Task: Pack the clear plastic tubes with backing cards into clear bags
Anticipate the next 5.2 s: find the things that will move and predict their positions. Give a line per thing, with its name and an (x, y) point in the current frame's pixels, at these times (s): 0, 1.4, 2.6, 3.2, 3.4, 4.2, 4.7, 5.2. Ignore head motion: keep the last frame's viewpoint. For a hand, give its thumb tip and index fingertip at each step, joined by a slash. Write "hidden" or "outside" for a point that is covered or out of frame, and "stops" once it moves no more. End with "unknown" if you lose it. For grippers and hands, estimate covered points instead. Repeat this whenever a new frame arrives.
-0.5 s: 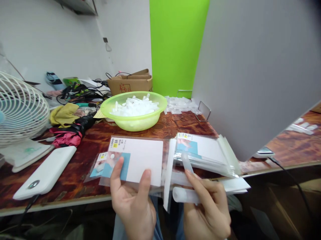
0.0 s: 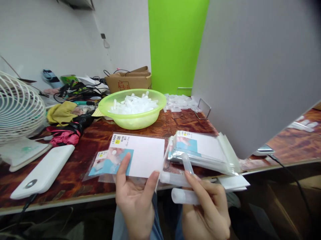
clear plastic bag: (136, 161) (145, 159) (137, 165) (138, 163) (142, 161) (136, 161) (35, 188) (89, 174)
white and blue backing card: (135, 156) (145, 155) (134, 159) (137, 159) (140, 157) (131, 158) (29, 189) (86, 173)
clear plastic tube: (174, 179) (182, 173) (181, 177) (177, 178) (180, 179) (175, 176) (146, 160) (147, 150)
clear plastic tube: (185, 197) (190, 182) (187, 195) (186, 198) (190, 198) (187, 193) (149, 168) (148, 157)
clear plastic tube: (188, 164) (196, 159) (197, 165) (193, 166) (195, 166) (188, 165) (161, 153) (156, 142)
left hand: (156, 168)/(128, 154) (161, 167)/(143, 156) (164, 175)/(144, 163) (159, 174)/(143, 160) (155, 169)/(142, 157) (156, 172)/(136, 160) (95, 175)/(60, 176) unknown
right hand: (188, 179)/(189, 170) (195, 170)/(192, 161) (193, 177)/(194, 168) (189, 177)/(190, 170) (194, 177)/(192, 170) (189, 178)/(186, 169) (162, 165)/(152, 155) (155, 159)/(153, 140)

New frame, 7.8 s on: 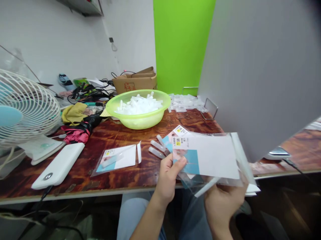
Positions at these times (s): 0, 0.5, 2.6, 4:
clear plastic bag: (177, 137) (139, 132) (131, 130) (119, 149)
white and blue backing card: (177, 137) (139, 132) (131, 130) (116, 145)
clear bag with backing card: (206, 155) (157, 148) (153, 140) hidden
clear bag with backing card: (207, 152) (207, 160) hidden (201, 147)
left hand: (185, 156)/(187, 155) (148, 155)/(138, 153) (143, 148)/(137, 146) (140, 159)/(131, 150)
right hand: (206, 168)/(227, 163) (222, 161)/(233, 153) unknown

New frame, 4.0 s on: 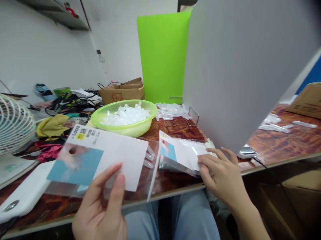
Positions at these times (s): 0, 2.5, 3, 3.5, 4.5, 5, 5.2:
clear plastic bag: (103, 162) (150, 165) (149, 163) (174, 199) (90, 197) (101, 203) (122, 217)
white and blue backing card: (99, 158) hidden hidden (176, 207) (83, 195) (94, 199) (118, 213)
clear bag with backing card: hidden outside outside outside outside (187, 154) (183, 156)
left hand: (124, 170)/(115, 162) (154, 166)/(141, 153) (158, 169)/(142, 151) (176, 206)/(165, 175) (95, 207)/(78, 186) (78, 218)/(79, 204) (119, 231)/(119, 220)

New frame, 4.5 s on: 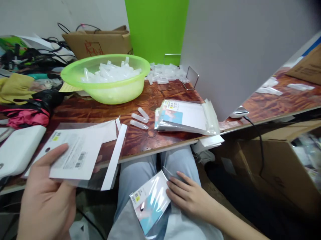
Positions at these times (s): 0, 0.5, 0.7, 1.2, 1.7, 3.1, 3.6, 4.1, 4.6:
clear plastic bag: (80, 155) (100, 159) (124, 167) (88, 166) (93, 158) (109, 146) (115, 147) (149, 150) (137, 151)
white and blue backing card: (71, 153) (93, 157) (119, 164) (83, 165) (92, 156) (106, 144) (111, 143) (144, 145) (134, 148)
clear bag with backing card: (151, 202) (184, 115) (180, 116) stops
clear plastic tube: (139, 118) (139, 118) (139, 118) (139, 118) (136, 120) (161, 138) (155, 147) (157, 151) (128, 156)
clear plastic tube: (139, 125) (139, 125) (139, 125) (139, 125) (133, 126) (178, 142) (175, 149) (193, 151) (166, 157)
left hand: (88, 162)/(62, 146) (72, 173)/(72, 162) (117, 177)/(116, 170) (83, 162)/(80, 153) (79, 156)/(74, 149) (122, 142)/(98, 130) (128, 141)/(111, 132) (154, 153)/(147, 138) (150, 155)/(146, 145)
right hand: (175, 198)/(167, 192) (197, 130)/(197, 119) (167, 168)/(171, 138) (128, 148)/(123, 153) (136, 129)/(138, 122) (167, 146)/(166, 138) (163, 151)/(160, 146) (165, 158)/(171, 152) (148, 160)/(142, 154)

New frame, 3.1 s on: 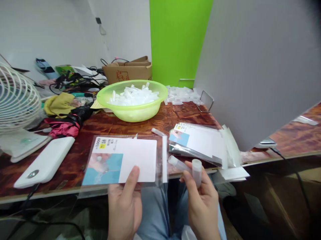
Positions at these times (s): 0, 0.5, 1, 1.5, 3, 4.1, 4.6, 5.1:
clear plastic bag: (124, 164) (129, 166) (162, 174) (149, 173) (97, 150) stops
white and blue backing card: (122, 161) (126, 161) (157, 168) (146, 169) (97, 150) stops
clear bag with backing card: (197, 139) (197, 139) (197, 139) (197, 139) (197, 139) (169, 151) (169, 158) (158, 166)
clear plastic tube: (179, 165) (172, 174) (174, 180) (145, 181) hidden hidden hidden hidden
clear plastic tube: (197, 172) (194, 181) (215, 187) (184, 189) (210, 196) (209, 196) (192, 185) (162, 170)
left hand: (141, 165)/(121, 149) (147, 165)/(131, 152) (171, 182)/(163, 161) (167, 183)/(161, 168) unknown
right hand: (185, 175)/(183, 166) (181, 180)/(178, 174) (183, 190)/(189, 183) (165, 190)/(158, 180) (198, 194)/(201, 212) (209, 203)/(207, 192) (205, 194)/(201, 179) (170, 169)/(166, 167)

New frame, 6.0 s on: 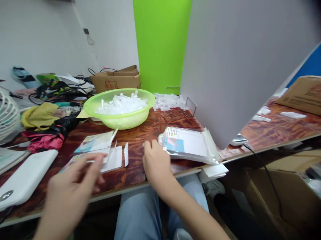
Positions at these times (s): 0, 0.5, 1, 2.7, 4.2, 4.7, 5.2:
clear bag with backing card: (188, 141) (183, 157) (176, 166) (125, 143) (128, 137) stops
clear bag with backing card: hidden (186, 139) (186, 139) (186, 139) hidden hidden (134, 168)
clear plastic tube: (180, 162) (220, 192) (213, 187) hidden hidden hidden hidden
handful of clear plastic tubes: hidden hidden hidden hidden (161, 105) (165, 101) (189, 168)
left hand: (107, 154)/(107, 152) (172, 165)/(184, 161) (160, 177)/(175, 171) (135, 148)/(139, 145) unknown
right hand: (153, 156)/(148, 152) (220, 190)/(214, 179) (216, 186)/(213, 180) (183, 163)/(179, 154) (159, 104)/(162, 104) (164, 106)/(166, 106) (190, 171)/(187, 161)

